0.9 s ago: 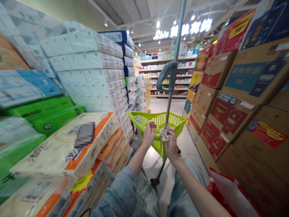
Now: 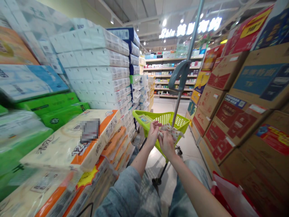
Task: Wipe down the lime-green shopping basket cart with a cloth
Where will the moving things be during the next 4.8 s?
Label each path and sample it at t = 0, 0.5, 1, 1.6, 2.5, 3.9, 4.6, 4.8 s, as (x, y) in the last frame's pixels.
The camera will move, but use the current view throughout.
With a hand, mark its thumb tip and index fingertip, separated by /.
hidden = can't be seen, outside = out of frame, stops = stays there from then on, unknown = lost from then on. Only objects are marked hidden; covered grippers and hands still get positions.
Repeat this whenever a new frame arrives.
pale patterned cloth: (169, 131) (166, 132) (171, 132) (167, 129) (173, 128) (171, 125) (169, 123) (174, 125)
left hand: (157, 126)/(157, 122) (148, 123)/(149, 120) (151, 126)/(153, 123) (156, 133)/(158, 134) (160, 130)/(157, 122) (157, 126)/(153, 129) (156, 126)/(151, 130) (156, 126)/(151, 130)
right hand: (159, 136)/(158, 135) (164, 129)/(165, 135) (167, 136)/(165, 135) (166, 131)/(167, 133) (170, 131)/(169, 124) (168, 127)/(172, 121) (169, 120)/(171, 125) (176, 123)/(174, 123)

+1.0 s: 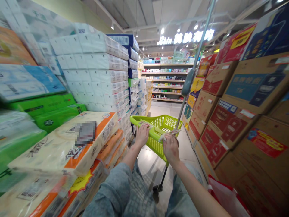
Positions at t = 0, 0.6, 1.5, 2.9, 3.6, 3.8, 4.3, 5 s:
lime-green shopping cart: (157, 131) (160, 130) (162, 129) (164, 129) (163, 131) (164, 131) (166, 130) (166, 130)
pale patterned cloth: (168, 135) (164, 132) (170, 131) (168, 128) (166, 127) (171, 128) (170, 133) (177, 131)
left hand: (149, 129)/(151, 126) (154, 136)/(155, 137) (157, 132)/(155, 125) (154, 128)/(150, 132) (154, 128)/(149, 133) (153, 128)/(148, 133) (156, 129)/(150, 134) (159, 129)/(153, 134)
right hand: (164, 139)/(162, 137) (163, 134)/(165, 136) (167, 133)/(166, 127) (165, 130)/(169, 124) (166, 123)/(168, 128) (173, 126)/(171, 127) (162, 139)/(166, 129) (176, 137)/(181, 126)

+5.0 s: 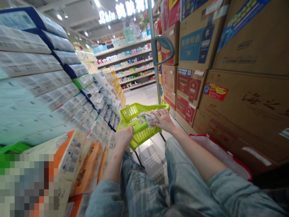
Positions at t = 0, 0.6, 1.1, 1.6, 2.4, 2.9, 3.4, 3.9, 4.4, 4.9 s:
pale patterned cloth: (149, 118) (149, 117) (151, 113) (147, 115) (134, 124) (147, 113) (149, 111) (147, 112) (148, 110) (157, 109)
left hand: (132, 126)/(129, 133) (131, 126)/(128, 134) (132, 127)/(130, 133) (131, 127)/(129, 134) (132, 127)/(132, 133) (131, 127)/(134, 130) (128, 126)/(134, 134) (127, 127)/(133, 136) (126, 128)/(132, 137) (125, 129)/(131, 137)
right hand: (151, 124)/(152, 111) (152, 122)/(150, 112) (155, 113)/(155, 115) (147, 117)/(145, 115) (133, 122)/(134, 124) (148, 110)/(146, 111) (149, 107)/(151, 113) (148, 107)/(149, 113) (154, 103)/(157, 110) (156, 110)/(154, 110)

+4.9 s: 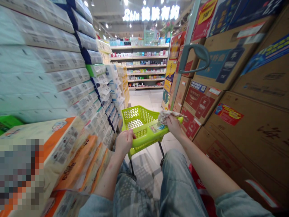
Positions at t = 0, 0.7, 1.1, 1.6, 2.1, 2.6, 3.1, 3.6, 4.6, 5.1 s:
lime-green shopping cart: (145, 127) (145, 126) (146, 125) (147, 124) (148, 124) (148, 124) (147, 123) (146, 124) (148, 121) (147, 124)
pale patterned cloth: (167, 116) (155, 120) (143, 127) (143, 131) (174, 120) (167, 119) (161, 117) (158, 123) (160, 123) (162, 128)
left hand: (132, 129)/(135, 140) (132, 129)/(135, 139) (134, 129)/(137, 139) (134, 128)/(138, 138) (133, 128)/(136, 139) (133, 128)/(136, 138) (132, 128)/(136, 138) (132, 129)/(137, 138) (139, 126)/(141, 122) (143, 131)/(144, 126)
right hand: (167, 117)/(164, 117) (155, 117)/(153, 121) (140, 131)/(142, 134) (142, 136)/(142, 137) (178, 126)/(175, 122) (168, 116)/(167, 118) (163, 115)/(161, 118) (151, 122)/(152, 125) (151, 128)/(150, 131) (154, 133)/(151, 136)

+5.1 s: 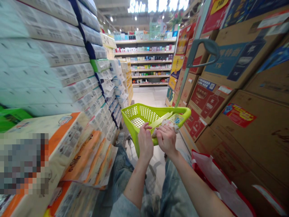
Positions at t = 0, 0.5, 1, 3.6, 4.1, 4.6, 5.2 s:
pale patterned cloth: (166, 127) (171, 125) (175, 126) hidden hidden (172, 119) (187, 123)
left hand: (147, 130)/(148, 124) (152, 126)/(155, 129) (153, 126)/(156, 128) (166, 133)/(162, 135) (167, 133)/(162, 134) (169, 131)/(164, 132) (169, 126)/(167, 128)
right hand: (157, 131)/(154, 135) (163, 134)/(163, 135) (158, 128)/(161, 135) unknown

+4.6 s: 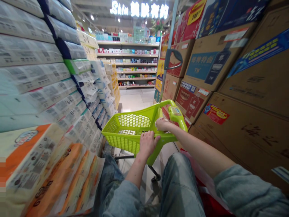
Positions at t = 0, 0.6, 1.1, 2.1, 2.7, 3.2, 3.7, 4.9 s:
lime-green shopping cart: (140, 129) (140, 128) (142, 126) (143, 130) (143, 133) (140, 135) stops
pale patterned cloth: (161, 122) (175, 126) (170, 123) (179, 118) (178, 128) (176, 133) (174, 137) (162, 136)
left hand: (159, 136)/(154, 137) (159, 131)/(157, 133) (155, 132)/(156, 128) (159, 134)/(156, 137) (160, 137)/(156, 140) (160, 137)/(157, 140) (157, 138)/(156, 140) (150, 142)/(151, 143)
right hand: (156, 128)/(157, 127) (170, 134)/(169, 131) (167, 121)/(168, 122) (179, 117)/(177, 118) (176, 131)/(176, 128) unknown

